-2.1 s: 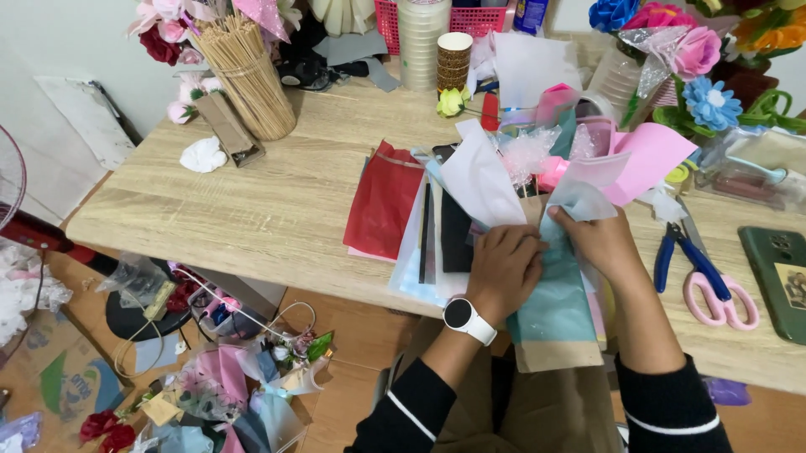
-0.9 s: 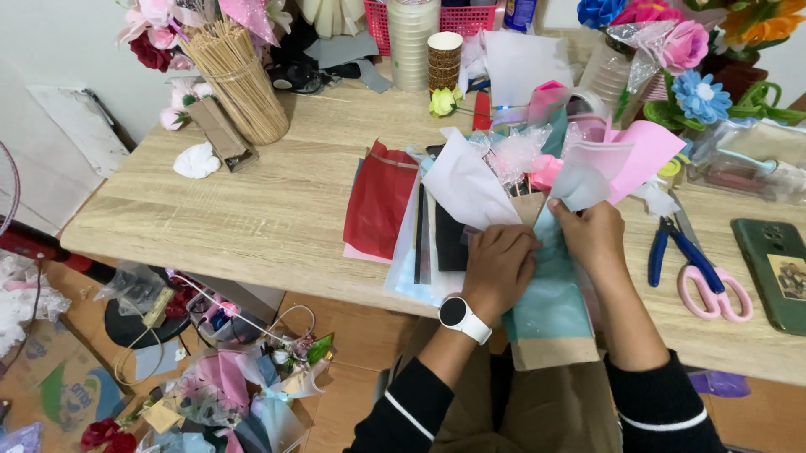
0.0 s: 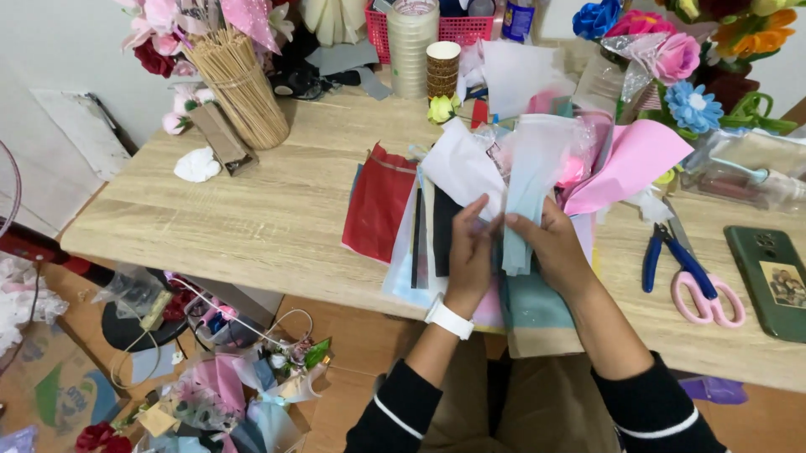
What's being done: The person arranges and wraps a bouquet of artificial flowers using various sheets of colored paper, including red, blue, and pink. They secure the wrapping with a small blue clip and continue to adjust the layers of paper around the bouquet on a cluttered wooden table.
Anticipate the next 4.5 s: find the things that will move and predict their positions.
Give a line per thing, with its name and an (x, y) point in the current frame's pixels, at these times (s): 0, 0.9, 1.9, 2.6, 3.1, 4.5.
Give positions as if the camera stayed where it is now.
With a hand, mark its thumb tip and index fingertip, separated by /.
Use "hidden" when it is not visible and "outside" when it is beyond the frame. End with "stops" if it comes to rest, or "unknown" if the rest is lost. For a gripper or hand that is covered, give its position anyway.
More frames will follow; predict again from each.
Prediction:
translucent pale blue wrapping sheet: (535, 182) (385, 189) (382, 201) (365, 189) (385, 197) (399, 200)
light blue checkered paper sheet: (402, 258) (402, 258) (415, 281) (415, 282) (423, 282) (438, 285)
left hand: (484, 235)/(480, 198) (363, 224)/(361, 221) (348, 226)/(338, 211) (344, 226)/(352, 207) (394, 233)/(388, 218) (417, 253)/(411, 218)
right hand: (507, 216)/(512, 203) (491, 190)/(487, 190) (412, 255)/(408, 256) (417, 258)/(405, 258) (421, 251)/(418, 253) (436, 257)/(432, 260)

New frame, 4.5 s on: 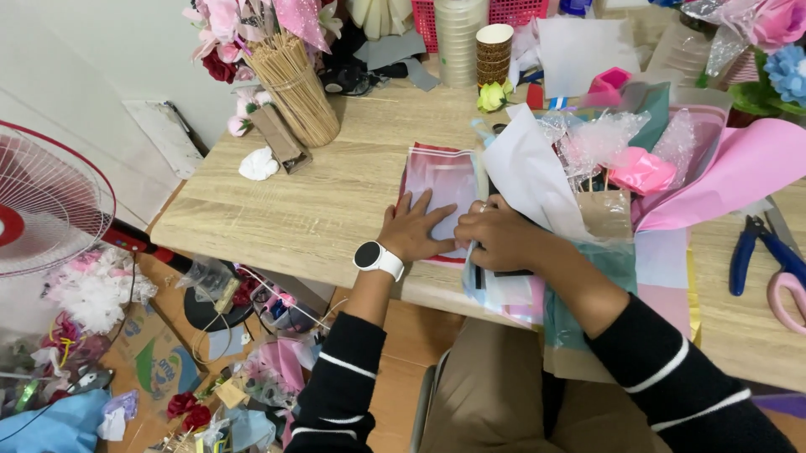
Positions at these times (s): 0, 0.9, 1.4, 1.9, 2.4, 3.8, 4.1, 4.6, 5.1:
pink wrapping sheet: (737, 174) (737, 174) (737, 174) (737, 174) (737, 174) (737, 174) (735, 168) (729, 152) (733, 154)
red paper sheet: (428, 150) (428, 150) (402, 183) (398, 213) stops
light blue checkered paper sheet: (481, 277) (468, 277) (459, 265) (487, 245) (486, 249) (463, 250) stops
left hand: (459, 244)/(454, 209) (418, 223)/(416, 198) (438, 228)/(439, 226) (471, 252)/(454, 227) (481, 257)/(471, 226) (499, 232)/(506, 218) (557, 253)/(560, 244) (548, 248)/(550, 231) (550, 247)/(546, 237)
right hand: (479, 249)/(475, 252) (465, 253)/(442, 228) (480, 251)/(456, 248) (497, 234)/(476, 237) (491, 231)/(479, 234) (602, 203)/(587, 196) (614, 247)/(606, 235) (582, 253)/(587, 237) (582, 231)/(593, 221)

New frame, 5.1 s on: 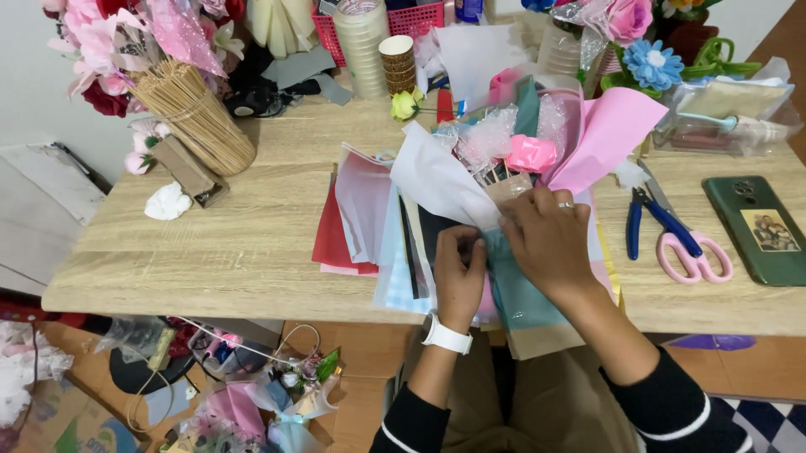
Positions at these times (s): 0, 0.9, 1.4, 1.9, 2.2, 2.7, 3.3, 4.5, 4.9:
white wrapping sheet: (438, 179) (488, 144) (521, 126) (640, 90) (410, 160) (405, 241) (444, 233) (342, 205) (340, 203)
bouquet with teal-wrapped cardboard base: (514, 220) (515, 245) (516, 239) (522, 229) (523, 213) stops
light blue checkered paper sheet: (397, 262) (397, 262) (397, 262) (397, 262) (397, 262) (397, 262) (397, 262) (397, 262) (400, 280)
left hand: (478, 242)/(473, 234) (501, 248)/(490, 243) (501, 248)/(491, 246) (502, 247)/(494, 244) (446, 237)/(444, 222) (415, 266)/(415, 257) (424, 271)/(417, 239) (373, 240)/(375, 219) (382, 248)/(377, 220)
right hand: (504, 223)/(513, 212) (501, 188)/(504, 197) (527, 176)/(527, 187) (555, 142)/(582, 129) (476, 216)/(473, 197) (460, 301)/(465, 262) (483, 262)/(467, 254) (406, 234)/(388, 230) (411, 243)/(402, 247)

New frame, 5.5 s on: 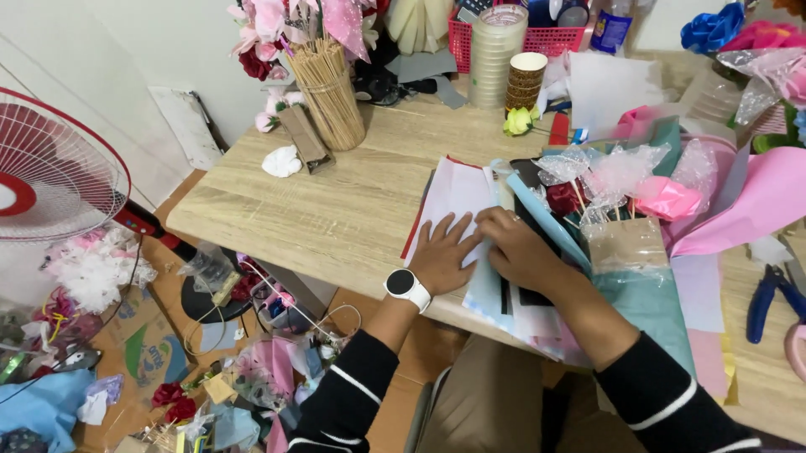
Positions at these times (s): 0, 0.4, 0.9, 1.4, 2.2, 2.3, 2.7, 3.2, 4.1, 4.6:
bouquet with teal-wrapped cardboard base: (628, 260) (628, 260) (628, 260) (628, 260) (617, 272) (610, 267) (604, 263) (586, 257) (590, 255) (591, 252)
pink wrapping sheet: (756, 199) (756, 199) (756, 199) (756, 199) (734, 201) (711, 180) (721, 197) (655, 153) (633, 151) (620, 147)
light blue checkered paper sheet: (485, 287) (478, 281) (487, 291) (474, 278) (488, 268) stops
left hand: (478, 264)/(483, 233) (477, 223)/(485, 210) (483, 220)/(494, 208) (484, 189)/(488, 179) (595, 293)/(575, 277) (598, 288)/(564, 270) (597, 281)/(564, 257) (614, 281)/(559, 246) (613, 273)/(605, 229) (613, 268)/(598, 240)
right hand: (494, 246)/(480, 242) (503, 255)/(483, 252) (483, 250)/(478, 262) (478, 268)/(471, 259) (655, 296)/(665, 266) (654, 285)/(657, 260) (643, 274)/(645, 257) (629, 255)/(647, 229) (615, 221)/(642, 206) (611, 211)/(630, 208)

